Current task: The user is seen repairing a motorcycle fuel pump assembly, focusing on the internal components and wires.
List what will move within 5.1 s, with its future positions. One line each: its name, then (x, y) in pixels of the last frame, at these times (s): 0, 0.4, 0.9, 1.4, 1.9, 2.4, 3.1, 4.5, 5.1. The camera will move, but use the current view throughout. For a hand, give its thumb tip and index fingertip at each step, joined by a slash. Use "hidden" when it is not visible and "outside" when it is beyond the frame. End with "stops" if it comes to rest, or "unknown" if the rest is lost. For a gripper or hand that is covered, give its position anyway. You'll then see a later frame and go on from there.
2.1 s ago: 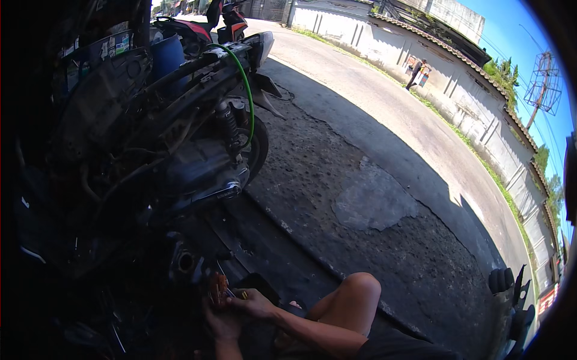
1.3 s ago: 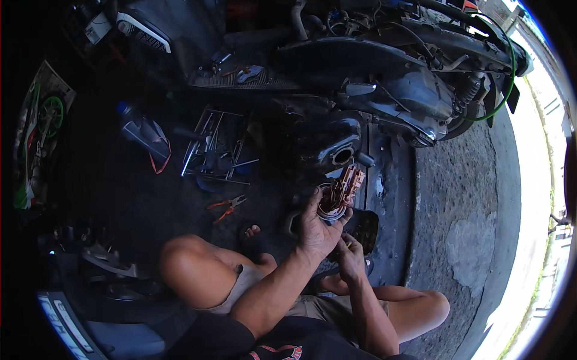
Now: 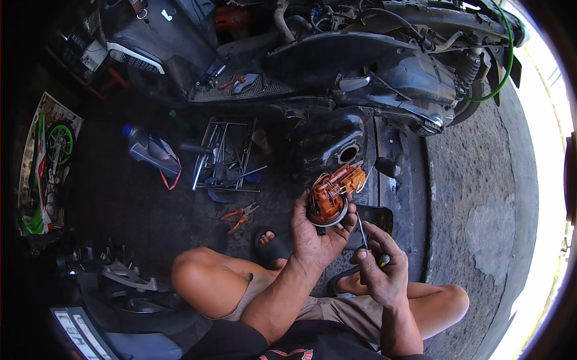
orange fuel pump assembly: (334, 193) (338, 198) (341, 201) (358, 216) (375, 224) (375, 222) (378, 220) (369, 208) (365, 206)
yellow and black screwdriver: (371, 251) (371, 250) (395, 250) (401, 237) (404, 236) (409, 231) (401, 246) (401, 249) (383, 251)
left hand: (305, 190)/(339, 183) (306, 194)/(338, 183) (306, 206)/(325, 186) (341, 226)/(341, 198) (373, 240)/(367, 212) (372, 239)/(364, 210) (375, 235)/(367, 209) (354, 208)/(353, 195) (345, 209)/(345, 195)
right hand: (358, 252)/(363, 226) (359, 253)/(362, 231) (377, 245)/(377, 242) (377, 232)/(381, 222) (387, 235)/(395, 228) (390, 229)/(397, 234) (386, 241)/(392, 237) (383, 245)/(388, 229) (370, 245)/(375, 236)

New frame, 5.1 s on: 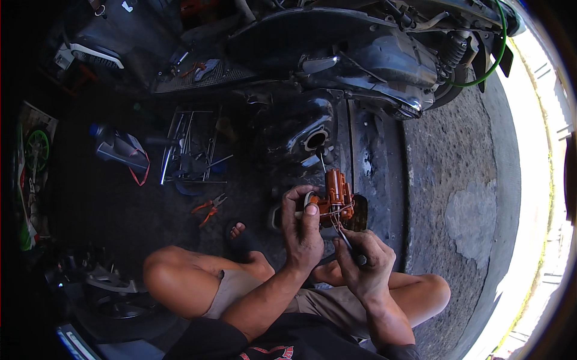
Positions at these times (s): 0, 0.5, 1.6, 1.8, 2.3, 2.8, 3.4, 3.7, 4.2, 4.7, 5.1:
orange fuel pump assembly: (332, 201) (328, 200) (330, 205) (333, 205) (337, 208) (341, 215) (338, 225) (339, 224) (339, 215) (332, 215) (339, 216)
yellow and black screwdriver: (352, 249) (390, 248) (366, 224) (372, 226) (381, 237) (360, 237) (367, 236) (359, 238) (349, 234) (367, 239) (386, 242)
left hand: (309, 205)/(309, 189) (301, 211)/(304, 186) (293, 200)/(309, 187) (293, 200)/(312, 187) (292, 195)/(315, 189) (333, 206)/(331, 202) (326, 203)/(325, 206) (328, 202)/(328, 207) (334, 208)/(327, 203) (312, 192)/(317, 194) (304, 196)/(325, 192)
right hand: (339, 243)/(344, 234) (365, 240)/(367, 229) (352, 215)/(344, 203) (356, 218)/(348, 203) (356, 227)/(358, 220) (344, 235)/(348, 222) (353, 244)/(354, 235) (343, 244)/(349, 230) (337, 239)/(343, 223) (352, 239)/(359, 229) (366, 235)/(372, 228)

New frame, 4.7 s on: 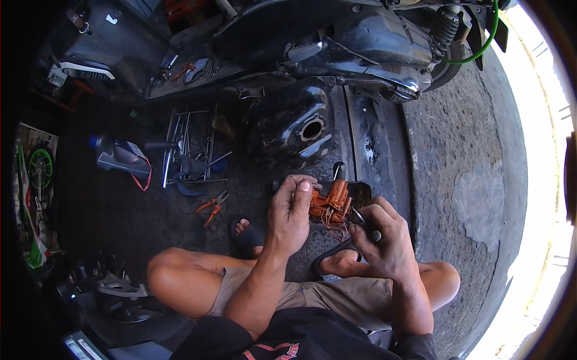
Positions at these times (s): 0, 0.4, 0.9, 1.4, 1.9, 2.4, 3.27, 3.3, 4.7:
orange fuel pump assembly: (330, 204) (336, 206) (339, 207) (337, 209) (338, 206) (339, 204) (313, 188) (322, 186) (225, 169)
yellow and black screwdriver: (368, 228) (388, 230) (370, 237) (391, 229) (389, 230) (389, 225) (375, 218) (387, 227) (306, 198)
left hand: (307, 182)/(314, 184) (298, 187)/(320, 181) (301, 194)/(323, 185) (297, 186)/(323, 186) (296, 182)/(326, 185) (293, 186)/(321, 186) (292, 179)/(322, 170) (294, 178)/(323, 169) (199, 177)/(219, 148)
right hand: (353, 229)/(359, 218) (367, 223)/(372, 216) (355, 238)/(355, 218) (360, 229)/(364, 216) (362, 221)/(365, 215) (364, 212)/(365, 208) (390, 239)/(394, 208) (398, 246)/(401, 219) (322, 187)/(313, 194)

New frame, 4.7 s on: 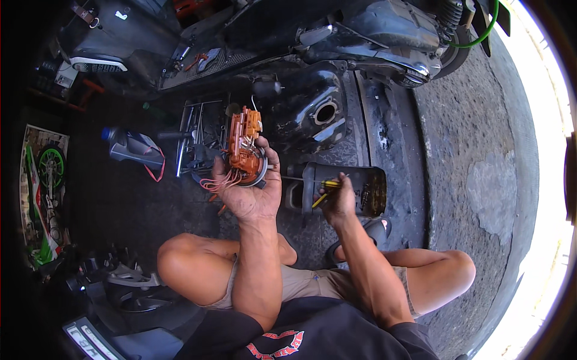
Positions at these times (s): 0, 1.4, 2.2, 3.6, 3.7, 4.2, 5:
orange fuel pump assembly: (246, 148) (346, 168) (347, 185) (351, 180) (353, 182) (354, 182) (355, 193)
yellow and black screwdriver: (325, 184) (280, 188) stops
small flat screwdriver: hidden (401, 188) (368, 205) (373, 199) (374, 202) (374, 201) (373, 213)
left hand: (220, 156)/(240, 128) (340, 192)/(332, 159) (317, 192)/(332, 162) (340, 198)/(341, 172) (341, 201)/(343, 173) (342, 199)/(344, 173) (351, 216)/(349, 184)
right hand: (341, 173)/(333, 180) (391, 201)/(389, 177) (384, 248)/(382, 198) (382, 236)/(386, 196) (389, 232)/(385, 202) (383, 219)/(384, 213) (387, 231)/(389, 223)

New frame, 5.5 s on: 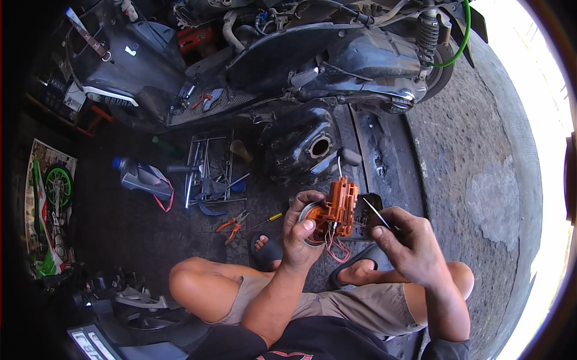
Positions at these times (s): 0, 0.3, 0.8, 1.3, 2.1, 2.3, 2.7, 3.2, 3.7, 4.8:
orange fuel pump assembly: (333, 211) (313, 205) (308, 210) (320, 215) (329, 211) (330, 210) (331, 209) (332, 207) (332, 206) (325, 202)
small flat screwdriver: (380, 217) (403, 209) (323, 224) (331, 218) (333, 222) (335, 222) (337, 222) (339, 217) (339, 215) (334, 212)
left hand: (311, 225)/(319, 195) (286, 208)/(312, 187) (279, 214)/(320, 195) (262, 215)/(320, 191) (334, 231)/(335, 196) (336, 230)/(337, 196) (337, 230)/(334, 196) (339, 226)/(335, 203) (337, 222)/(335, 201) (332, 216)/(332, 199)
right hand: (375, 231)/(377, 221) (391, 223)/(388, 205) (346, 251)/(333, 221) (359, 247)/(342, 218) (361, 253)/(343, 222) (361, 252)/(344, 221) (361, 248)/(344, 222) (366, 249)/(351, 220) (361, 251)/(351, 214) (354, 235)/(339, 206)

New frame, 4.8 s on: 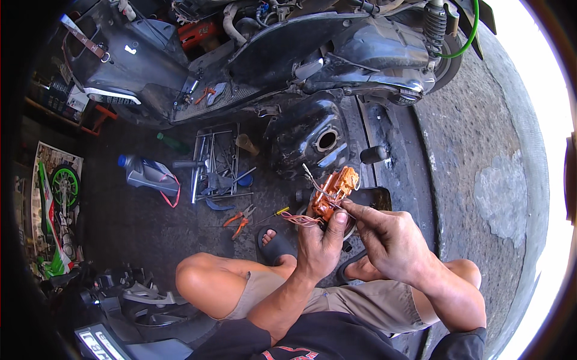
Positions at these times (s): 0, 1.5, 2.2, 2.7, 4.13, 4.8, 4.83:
orange fuel pump assembly: (334, 197) (329, 190) (330, 194) (327, 189) (323, 203) stops
small flat screwdriver: (342, 208) (336, 198) (340, 198) (335, 198) (359, 229) hidden hidden
left hand: (340, 212)/(340, 194) (338, 207)/(332, 190) (342, 210)/(327, 188) (331, 203)/(326, 182) (310, 226)/(325, 181) (329, 209)/(331, 189) (324, 208)/(325, 188)
right hand: (362, 232)/(348, 202) (363, 238)/(351, 193) (367, 212)/(349, 198) (359, 229)/(349, 196) (327, 240)/(346, 193) (363, 223)/(366, 192) (366, 222)/(373, 188)

